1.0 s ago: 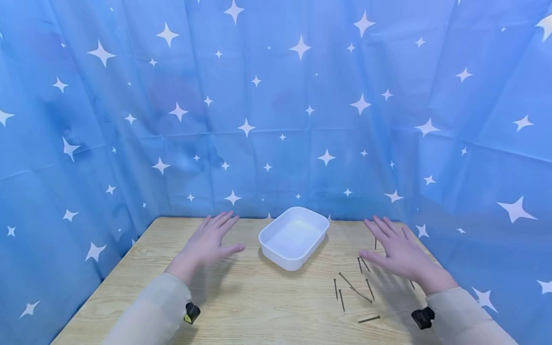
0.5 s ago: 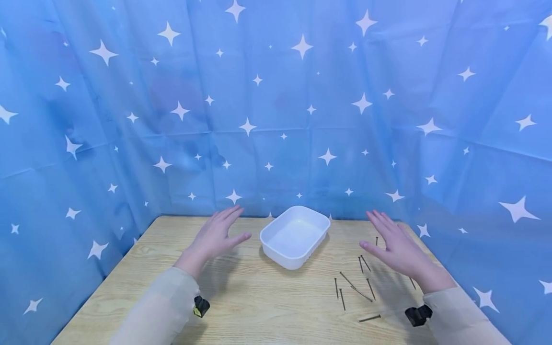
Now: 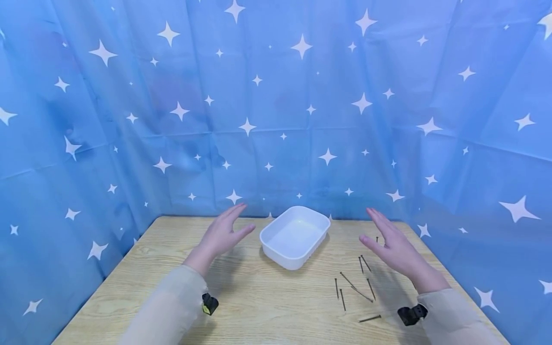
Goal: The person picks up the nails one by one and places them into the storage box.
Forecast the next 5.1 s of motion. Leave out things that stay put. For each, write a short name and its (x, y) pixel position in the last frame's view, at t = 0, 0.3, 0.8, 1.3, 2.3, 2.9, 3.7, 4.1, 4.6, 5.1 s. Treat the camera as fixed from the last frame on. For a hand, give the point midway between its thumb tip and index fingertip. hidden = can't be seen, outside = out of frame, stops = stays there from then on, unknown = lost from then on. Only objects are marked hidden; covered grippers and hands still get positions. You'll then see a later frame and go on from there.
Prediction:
left hand: (257, 215) (261, 213) (266, 211) (270, 209) (274, 213) (276, 222) (274, 226) (275, 230) (274, 234) (272, 236)
right hand: (371, 223) (370, 221) (369, 219) (368, 214) (365, 212) (358, 218) (352, 220) unknown

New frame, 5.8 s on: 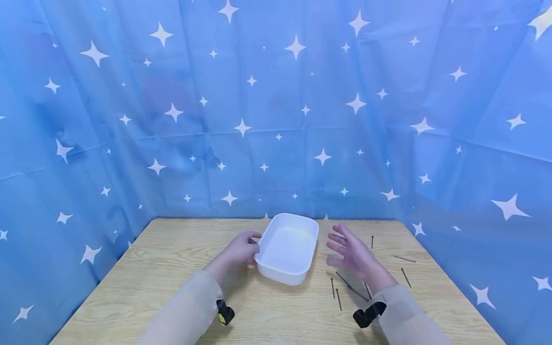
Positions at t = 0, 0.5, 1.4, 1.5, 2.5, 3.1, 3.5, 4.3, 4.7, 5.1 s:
white plastic storage box: (286, 249) (286, 255) (287, 268) (287, 269) (287, 269) (293, 271) (296, 272) stops
left hand: (267, 244) (267, 250) (266, 265) (266, 266) (270, 252) (273, 254) (275, 256) stops
right hand: (344, 226) (343, 230) (348, 238) unknown

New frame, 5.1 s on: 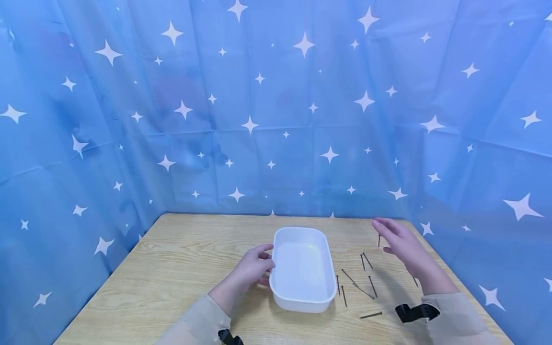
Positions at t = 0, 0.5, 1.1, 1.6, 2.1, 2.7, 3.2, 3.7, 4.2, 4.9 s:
dark metal nail: (373, 287) (373, 287) (373, 287) (373, 287) (373, 287) (373, 287) (373, 286) (381, 287) (381, 286) (378, 273)
right hand: (382, 221) (383, 231) (380, 250) (376, 262) (377, 274) (380, 279) (378, 280) (382, 280) (384, 279) (378, 263)

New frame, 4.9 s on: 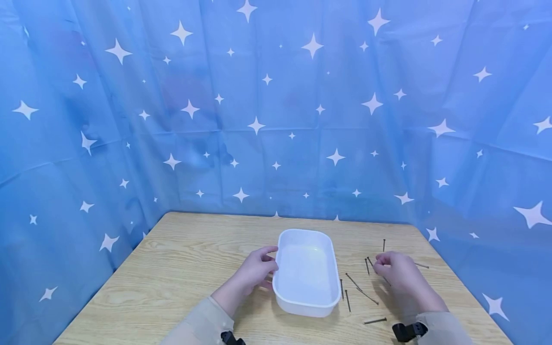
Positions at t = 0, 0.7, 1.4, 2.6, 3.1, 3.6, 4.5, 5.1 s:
dark metal nail: (384, 278) (381, 259) (370, 246) (336, 240) (324, 248) (312, 255) (301, 265) (301, 265)
right hand: (383, 268) (380, 249) (371, 236) (336, 233) (323, 241) (319, 246) (336, 237) (358, 228)

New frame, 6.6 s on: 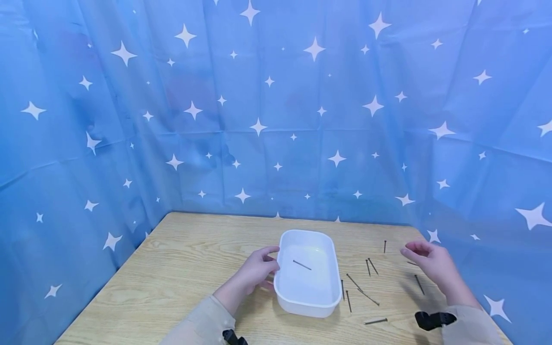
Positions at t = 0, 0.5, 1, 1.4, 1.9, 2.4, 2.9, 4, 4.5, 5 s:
dark metal nail: (419, 285) (419, 285) (419, 285) (419, 285) (419, 285) (420, 284) (419, 281) (420, 281) (419, 277) (418, 272)
right hand: (411, 248) (418, 256) (422, 266) (423, 274) (422, 280) (421, 280) (423, 281) (422, 279) (423, 276) (423, 271)

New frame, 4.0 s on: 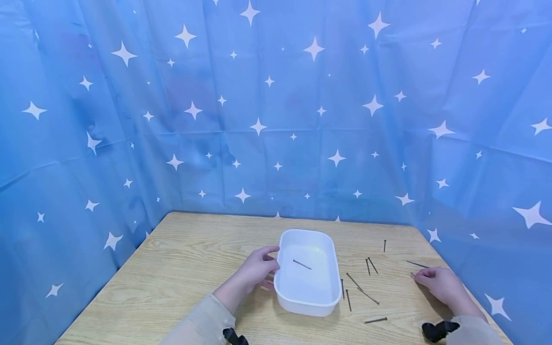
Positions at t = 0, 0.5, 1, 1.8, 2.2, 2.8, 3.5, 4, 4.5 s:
dark metal nail: (419, 280) (418, 276) (418, 271) (413, 259) (410, 252) (403, 245) (387, 242) (375, 242) (362, 241)
right hand: (422, 278) (423, 275) (423, 270) (418, 257) (414, 253) (406, 246) (389, 241) (378, 241) (365, 241)

